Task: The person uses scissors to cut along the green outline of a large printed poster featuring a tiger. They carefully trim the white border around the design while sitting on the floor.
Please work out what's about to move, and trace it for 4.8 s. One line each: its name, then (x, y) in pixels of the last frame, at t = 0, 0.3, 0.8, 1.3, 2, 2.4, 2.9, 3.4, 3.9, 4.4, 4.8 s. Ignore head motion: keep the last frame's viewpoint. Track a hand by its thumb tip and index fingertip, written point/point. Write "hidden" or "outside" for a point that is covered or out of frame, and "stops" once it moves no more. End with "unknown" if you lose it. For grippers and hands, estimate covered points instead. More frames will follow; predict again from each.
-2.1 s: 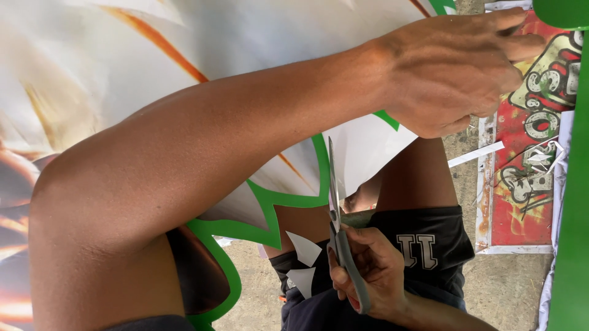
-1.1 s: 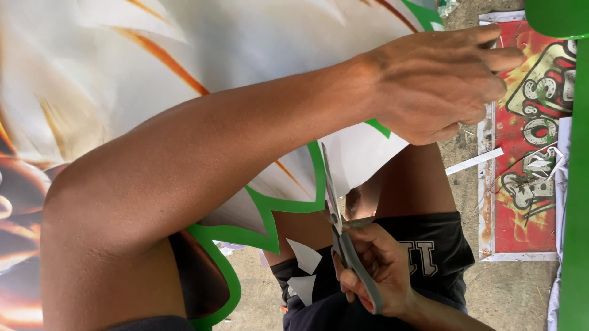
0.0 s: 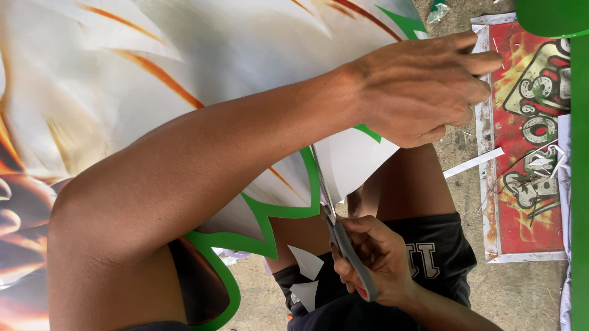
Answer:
grey-handled scissors: (333, 222) (336, 222) (340, 219) (337, 208) (339, 206) (342, 205) (341, 201) (342, 201) (344, 198) stops
left hand: (444, 137)/(427, 122) (443, 136)/(428, 122) (448, 139)/(431, 120) (452, 131)/(440, 119) (457, 131)/(440, 119) (457, 137)/(442, 119) (463, 122)/(448, 120) (463, 120)/(450, 121) (463, 121)/(449, 120) (472, 124)/(453, 121) (467, 120)/(448, 121)
right hand: (336, 262)/(342, 226) (342, 263)/(347, 225) (348, 262)/(351, 225) (351, 250)/(346, 208) (347, 246)/(348, 208) (352, 246)/(351, 207) (351, 239)/(351, 203) (351, 241)/(352, 204) (355, 239)/(355, 202) (354, 233)/(352, 195) (352, 230)/(352, 195)

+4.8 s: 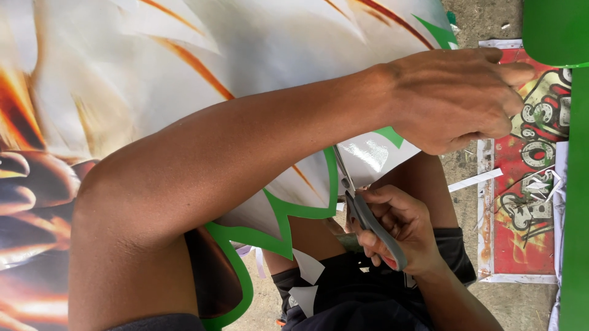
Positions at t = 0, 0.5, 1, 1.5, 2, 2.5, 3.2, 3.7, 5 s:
grey-handled scissors: (353, 199) (443, 207) (513, 87) outside (573, 241) (503, 211) (355, 302) (345, 286) (341, 285)
large printed poster with green outline: (179, 89) (169, 59) (79, 4) (106, 154) (147, 212) (146, 192) (171, 225) (196, 219) (198, 227)
left hand: (481, 136)/(463, 135) (485, 151)/(467, 137) (365, 25)/outside (9, 147)/outside (136, 220)/(121, 213) outside/(360, 303) (324, 277)/(299, 258) (329, 270)/(301, 257) (327, 270)/(298, 257)
right hand: (360, 235)/(362, 201) (440, 210)/(421, 197) (514, 42)/(484, 4) outside (501, 224)/(519, 202) (452, 207)/(456, 193) outside/(343, 325) outside/(323, 302) outside/(336, 309)

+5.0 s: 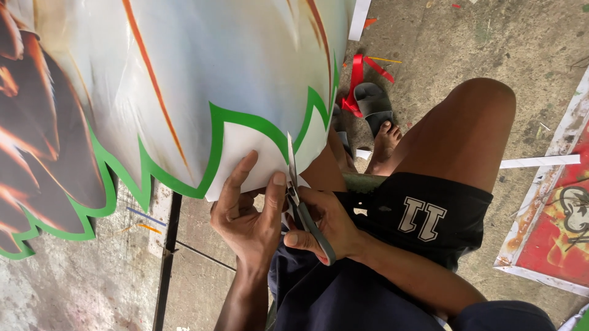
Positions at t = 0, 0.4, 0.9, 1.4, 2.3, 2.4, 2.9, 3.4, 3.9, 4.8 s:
grey-handled scissors: (295, 199) (295, 197) (296, 193) (295, 193) (300, 205) (297, 208) (296, 215) (297, 213) (297, 211) (304, 214)
large printed poster with green outline: (147, 92) (147, 91) (153, 89) (153, 89) (142, 100) (139, 104) (129, 114) (132, 118) (135, 113) (131, 124)
left hand: (280, 177)/(254, 157) (277, 177)/(255, 158) (279, 177)/(255, 159) (279, 177)/(254, 159) (279, 190)/(253, 169) (277, 193)/(252, 172) (272, 198)/(249, 177) (270, 198)/(250, 176) (272, 197)/(250, 177) (266, 201)/(245, 178)
right hand: (286, 241)/(288, 220) (290, 245)/(289, 221) (296, 239)/(288, 217) (296, 238)/(283, 217) (297, 256)/(288, 223) (294, 260)/(288, 229) (286, 263)/(291, 236) (285, 260)/(291, 231) (286, 259)/(294, 235) (292, 256)/(300, 228)

